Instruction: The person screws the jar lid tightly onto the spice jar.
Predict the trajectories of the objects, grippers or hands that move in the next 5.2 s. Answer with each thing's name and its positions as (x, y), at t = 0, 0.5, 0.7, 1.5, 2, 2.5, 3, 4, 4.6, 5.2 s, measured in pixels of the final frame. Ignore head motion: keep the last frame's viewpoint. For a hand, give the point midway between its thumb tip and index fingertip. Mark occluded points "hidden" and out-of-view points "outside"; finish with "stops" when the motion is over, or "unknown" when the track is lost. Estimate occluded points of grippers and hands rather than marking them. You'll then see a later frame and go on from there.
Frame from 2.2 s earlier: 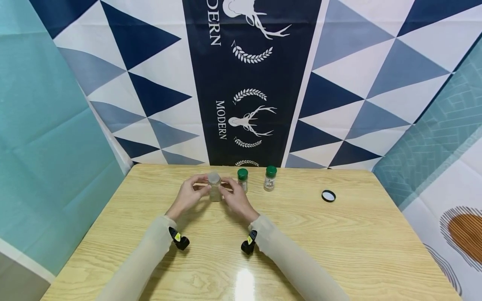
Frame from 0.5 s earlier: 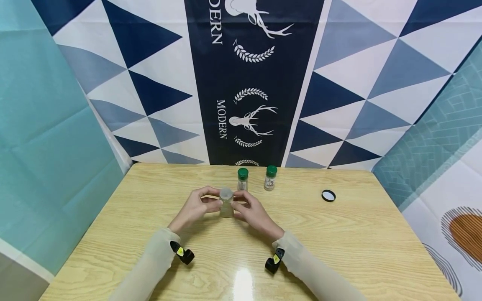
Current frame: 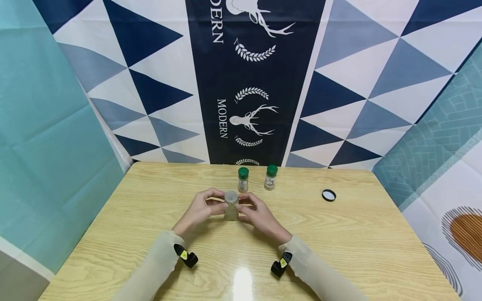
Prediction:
clear glass spice jar: (231, 206) (236, 209) (239, 211) (245, 216) (249, 218) (251, 222) (252, 225) (255, 225) stops
left hand: (235, 201) (240, 205) (242, 206) (249, 211) (252, 212) (255, 216) (256, 219) (259, 221) (259, 227) (260, 227)
right hand: (245, 201) (250, 205) (252, 206) (259, 211) (262, 213) (265, 217) (265, 220) (269, 222) (274, 218) (320, 182)

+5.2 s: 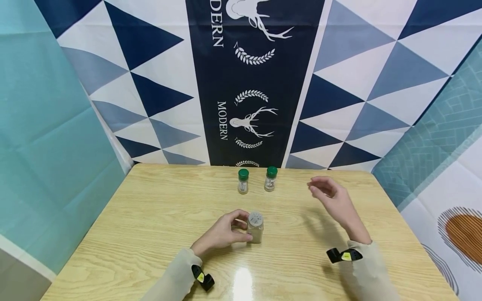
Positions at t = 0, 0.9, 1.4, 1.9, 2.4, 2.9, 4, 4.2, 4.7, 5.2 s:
black jar lid with white liner: (328, 197) (328, 197) (328, 197) (329, 197) (329, 197) (328, 196) (309, 194) (309, 194) (309, 195) (306, 200)
right hand: (319, 184) (343, 181) (338, 187) (335, 190) (335, 195) (335, 195) (315, 189) (313, 190) (314, 193) (311, 199)

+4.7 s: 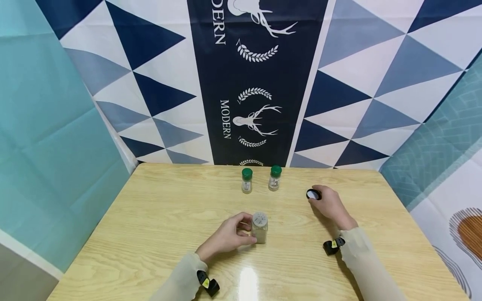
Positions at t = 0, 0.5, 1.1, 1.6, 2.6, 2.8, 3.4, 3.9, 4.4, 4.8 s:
black jar lid with white liner: (313, 195) (311, 200) (300, 203) (291, 209) (278, 221) (277, 222) (275, 222) (272, 218) (262, 218) (259, 218)
right hand: (319, 193) (316, 198) (306, 203) (296, 208) (283, 221) (281, 221) (280, 219) (275, 216) (267, 219) (265, 224)

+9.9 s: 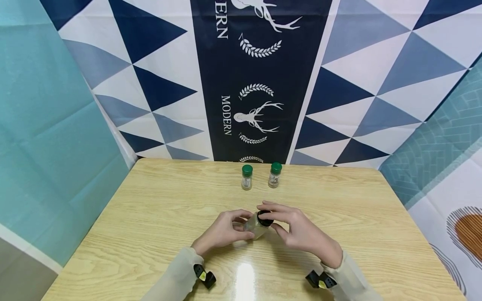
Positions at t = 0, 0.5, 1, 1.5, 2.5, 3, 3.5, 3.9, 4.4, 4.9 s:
right hand: (273, 221) (273, 221) (271, 215) (273, 205) (271, 220) (270, 218) (270, 210) (269, 217) (274, 223) (273, 223)

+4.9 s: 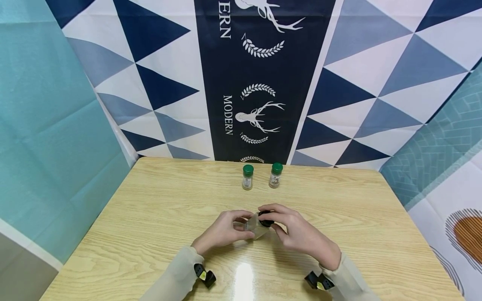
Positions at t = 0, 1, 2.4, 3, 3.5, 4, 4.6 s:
black jar lid with white liner: (267, 218) (267, 218) (264, 217) (260, 215) (259, 214) stops
right hand: (273, 222) (272, 219) (269, 216) (268, 213) (266, 213) stops

